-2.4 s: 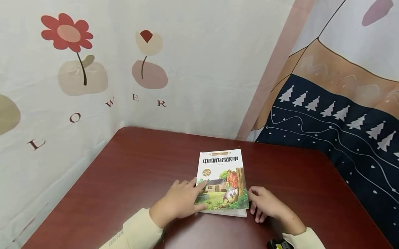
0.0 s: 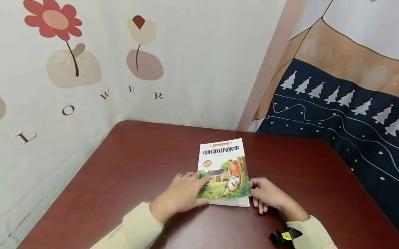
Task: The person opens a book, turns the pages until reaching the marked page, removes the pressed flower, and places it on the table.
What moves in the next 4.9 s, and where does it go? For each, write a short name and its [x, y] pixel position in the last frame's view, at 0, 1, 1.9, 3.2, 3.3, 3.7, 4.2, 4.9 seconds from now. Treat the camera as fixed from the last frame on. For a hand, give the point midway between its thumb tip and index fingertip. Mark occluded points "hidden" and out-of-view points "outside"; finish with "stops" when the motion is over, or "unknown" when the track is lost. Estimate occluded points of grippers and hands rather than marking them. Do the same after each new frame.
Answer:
illustrated Chinese storybook: [223, 172] [222, 170] [222, 171] [219, 170] [218, 170] [215, 170] [209, 168] [205, 170]
left hand: [205, 189] [213, 186] [210, 171] [197, 166] [195, 166] [188, 170] [171, 172] [161, 184]

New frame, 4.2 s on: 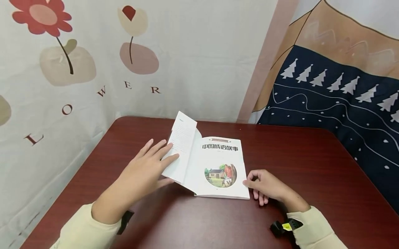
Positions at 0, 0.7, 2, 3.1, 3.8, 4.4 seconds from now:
left hand: [169, 168] [160, 180] [210, 186] [210, 185] [210, 184] [210, 181]

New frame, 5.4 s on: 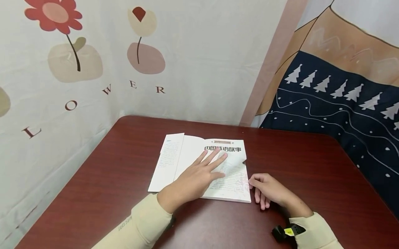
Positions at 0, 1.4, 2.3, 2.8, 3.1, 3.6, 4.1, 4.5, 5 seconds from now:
left hand: [212, 176] [203, 175] [199, 177] [201, 180] [200, 179] [207, 181] [209, 186] stops

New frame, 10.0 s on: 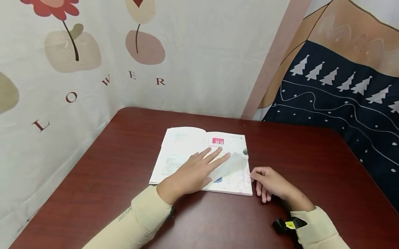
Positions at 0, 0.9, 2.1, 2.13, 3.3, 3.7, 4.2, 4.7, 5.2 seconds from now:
left hand: [214, 166] [210, 176] [210, 176] [210, 176] [208, 172] stops

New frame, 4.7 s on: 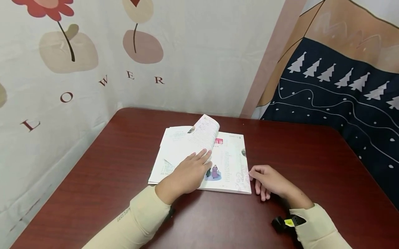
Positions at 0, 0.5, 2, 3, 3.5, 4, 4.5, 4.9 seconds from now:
left hand: [202, 168] [202, 170] [205, 171] [210, 178] [210, 179] [210, 179] stops

